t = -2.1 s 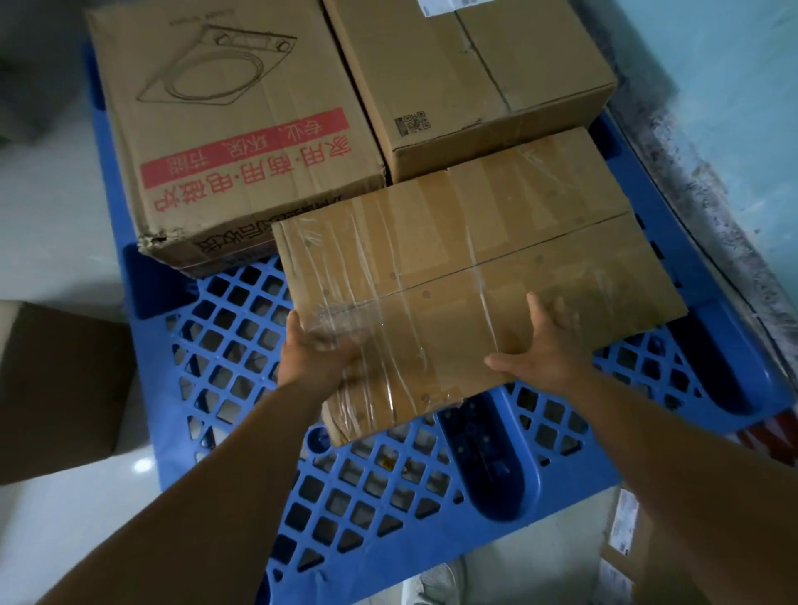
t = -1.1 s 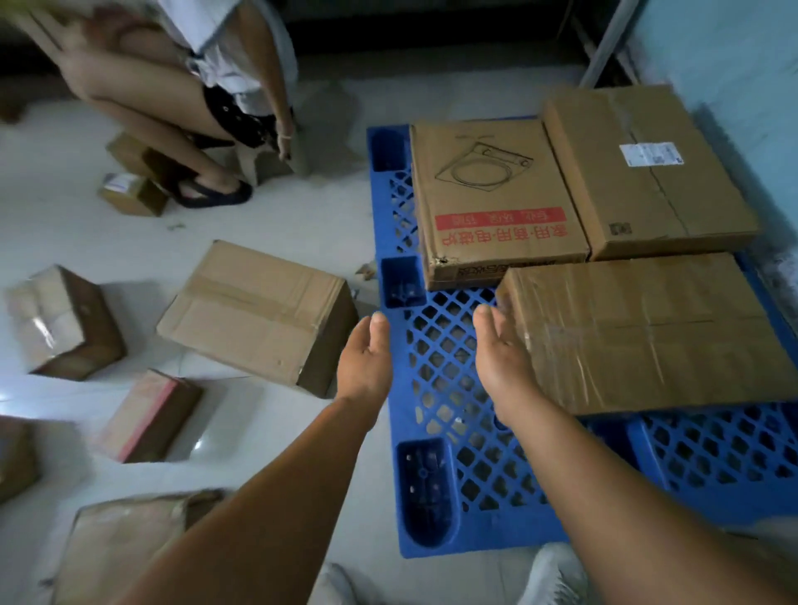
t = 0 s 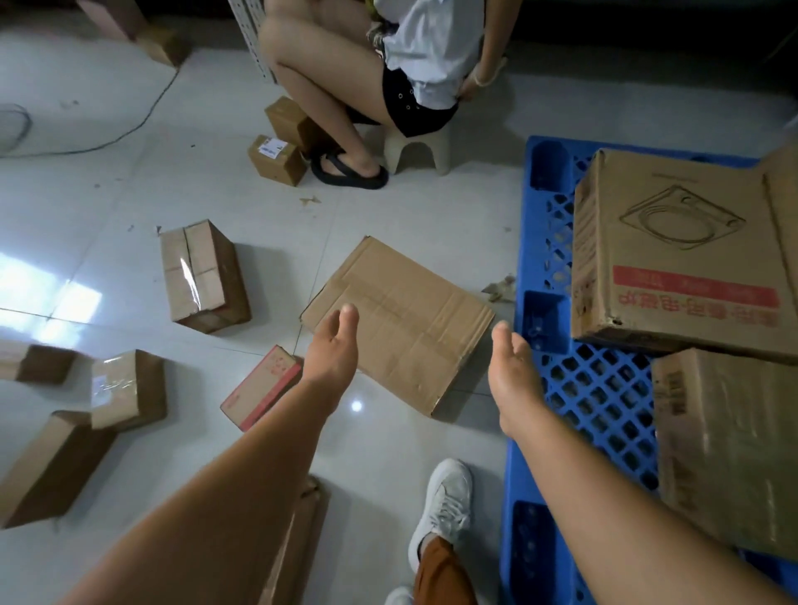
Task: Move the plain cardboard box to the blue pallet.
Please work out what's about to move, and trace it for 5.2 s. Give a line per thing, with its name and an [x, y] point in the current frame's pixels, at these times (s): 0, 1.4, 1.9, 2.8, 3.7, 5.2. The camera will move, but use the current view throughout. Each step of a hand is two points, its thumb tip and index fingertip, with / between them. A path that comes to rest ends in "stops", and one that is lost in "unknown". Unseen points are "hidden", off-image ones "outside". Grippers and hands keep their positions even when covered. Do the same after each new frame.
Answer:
plain cardboard box: [399, 324] [411, 350] [424, 323] [532, 254] [743, 258] outside
left hand: [346, 302]/[346, 303] [366, 293]/[342, 273] [375, 261]/[350, 238] [528, 142]/[488, 102] outside/[781, 69] outside
right hand: [504, 321]/[512, 328] [429, 336]/[462, 350] [451, 308]/[483, 322] [645, 236]/[682, 278] outside outside

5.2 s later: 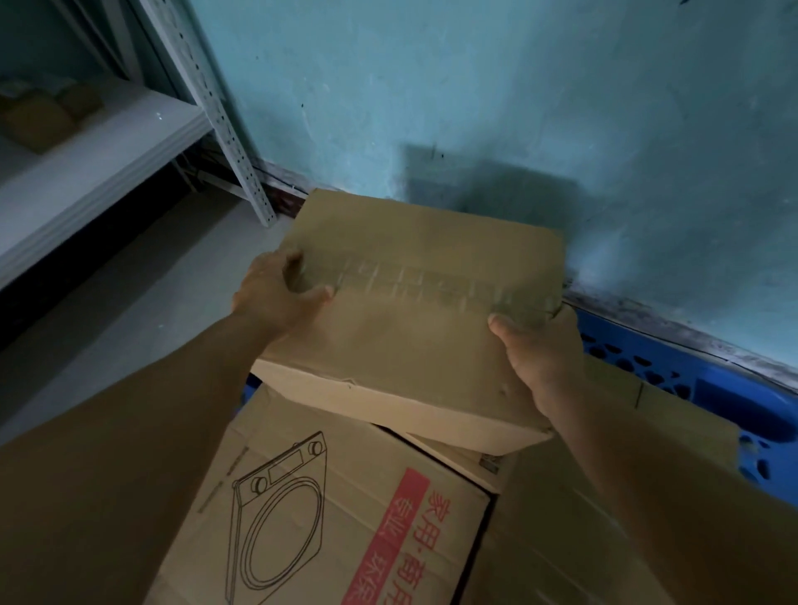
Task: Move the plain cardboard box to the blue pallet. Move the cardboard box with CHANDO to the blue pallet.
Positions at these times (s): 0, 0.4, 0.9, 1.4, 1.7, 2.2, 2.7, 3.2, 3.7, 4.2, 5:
plain cardboard box: [418, 312] [416, 311] [376, 301] [348, 239] [373, 233] stops
left hand: [331, 285]/[298, 246] [312, 317]/[266, 276] [269, 359]/[203, 330] [326, 330]/[237, 320] [341, 310]/[258, 291] [340, 310]/[266, 288] [288, 381]/[258, 364] outside unknown
right hand: [492, 311]/[538, 307] [477, 372]/[537, 370] [445, 342]/[485, 329] [353, 330]/[384, 289] [368, 313]/[391, 277] [364, 313]/[390, 280] [385, 372]/[411, 363] outside unknown

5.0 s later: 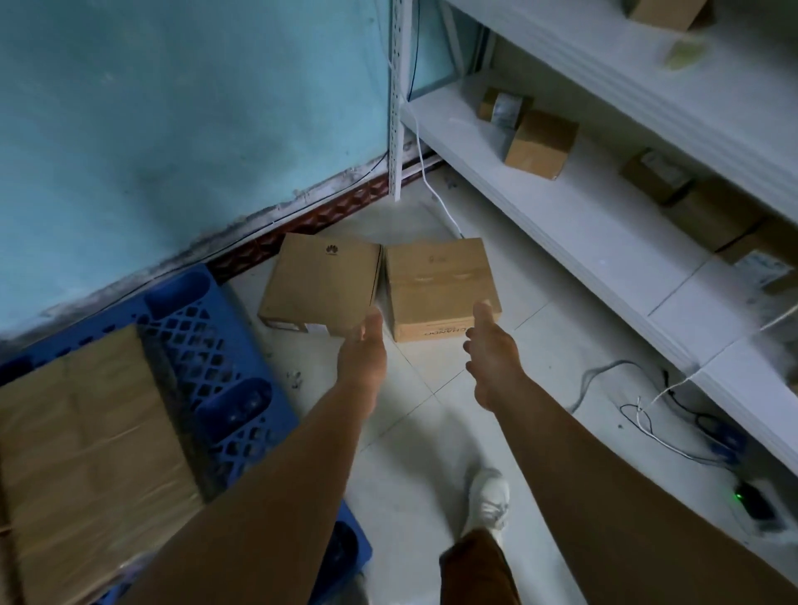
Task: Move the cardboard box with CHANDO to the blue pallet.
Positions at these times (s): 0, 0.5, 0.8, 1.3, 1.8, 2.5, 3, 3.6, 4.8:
CHANDO cardboard box: [441, 287] [441, 287] [441, 287] [441, 287] [440, 290] [440, 288] [421, 270] [340, 281] [96, 411]
left hand: [372, 310]/[376, 324] [404, 245]/[401, 263] [397, 238]/[398, 256] [395, 245]/[404, 257] [408, 271]/[398, 283] [405, 270]/[389, 277] [379, 255]/[358, 268] [287, 290]/[269, 316] outside
right hand: [480, 301]/[467, 326] [491, 236]/[484, 263] [486, 229]/[482, 255] [473, 244]/[476, 258] [462, 268]/[485, 267] [468, 263]/[487, 261] [451, 234]/[473, 227] [363, 232]/[382, 215] [69, 338]/[82, 314]

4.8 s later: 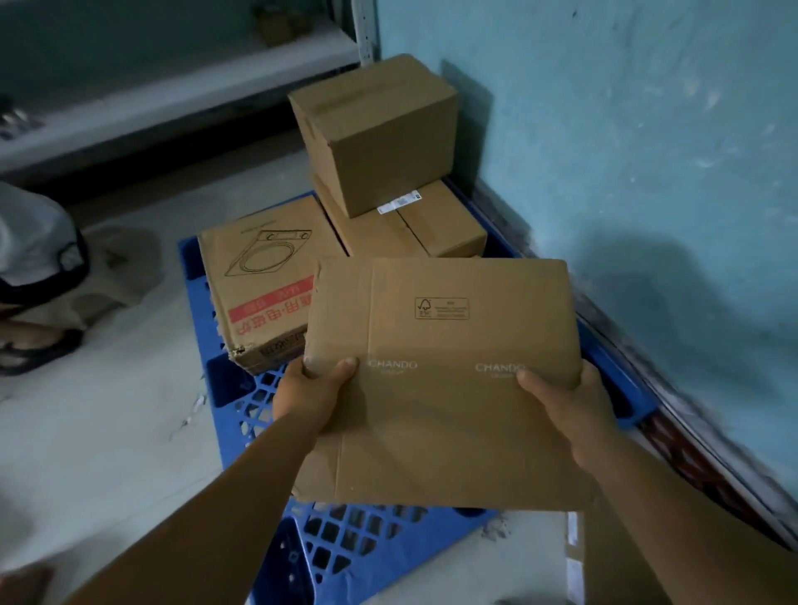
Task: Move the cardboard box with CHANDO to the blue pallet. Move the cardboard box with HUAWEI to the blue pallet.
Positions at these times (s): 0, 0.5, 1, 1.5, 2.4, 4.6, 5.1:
CHANDO cardboard box: [443, 377] [403, 302] [413, 229] [422, 197] [413, 195] hidden hidden
left hand: [349, 353]/[313, 355] [317, 297]/[296, 312] [339, 238]/[319, 253] [365, 208]/[346, 225] [366, 205]/[341, 219] [709, 575]/[657, 543] [670, 580]/[609, 555]
right hand: [516, 370]/[553, 360] [465, 278]/[497, 267] [463, 201]/[495, 196] [461, 175]/[478, 170] [446, 174]/[474, 165] outside outside

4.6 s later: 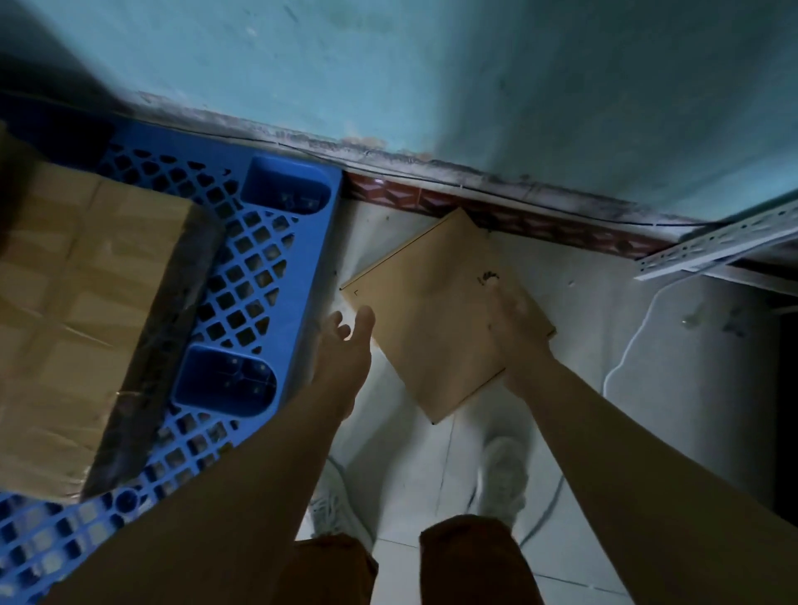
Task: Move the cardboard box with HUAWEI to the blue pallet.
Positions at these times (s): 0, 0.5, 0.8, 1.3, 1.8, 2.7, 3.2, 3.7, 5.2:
flat HUAWEI cardboard box: [443, 312] [443, 312] [449, 312] [447, 311] [437, 292] [139, 318] outside outside outside
left hand: [362, 304]/[340, 308] [406, 310]/[372, 331] [408, 313]/[375, 330] [401, 318]/[365, 326] [367, 304]/[319, 317] outside outside outside outside
right hand: [485, 276]/[488, 298] [494, 275]/[514, 265] [483, 280]/[508, 255] [477, 284]/[498, 257] [479, 256]/[504, 220] [150, 240]/[196, 173] outside/[49, 231] outside outside

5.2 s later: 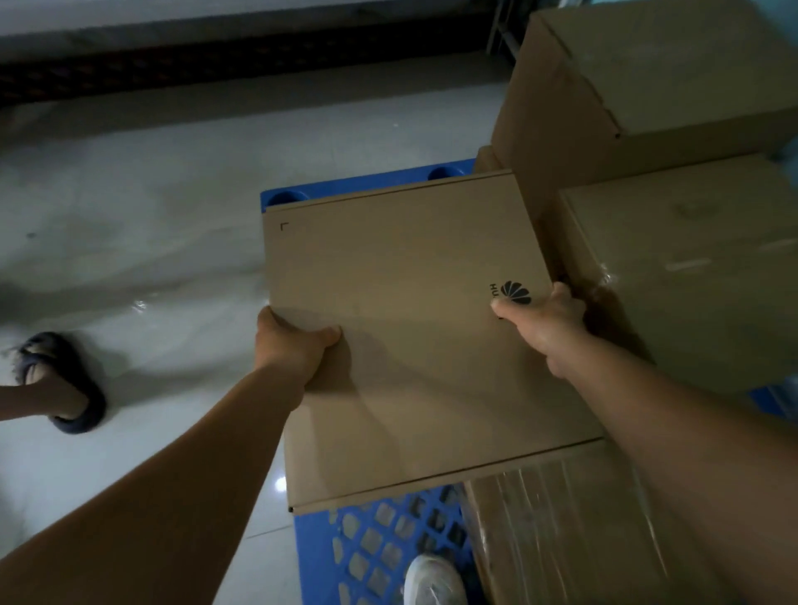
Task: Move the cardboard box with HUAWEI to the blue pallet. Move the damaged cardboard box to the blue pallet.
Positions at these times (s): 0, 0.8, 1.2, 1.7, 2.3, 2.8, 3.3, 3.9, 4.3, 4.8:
flat HUAWEI cardboard box: [421, 331] [429, 295] [429, 284] [429, 258] [410, 304] [410, 304] [410, 304] [410, 304] hidden hidden
left hand: [337, 323]/[293, 308] [431, 377]/[395, 301] [418, 408]/[403, 311] [412, 372]/[401, 286] [277, 378]/[272, 363] unknown
right hand: [493, 296]/[554, 280] [426, 370]/[442, 295] [484, 386]/[449, 309] [470, 358]/[445, 285] [406, 351]/[407, 344] unknown

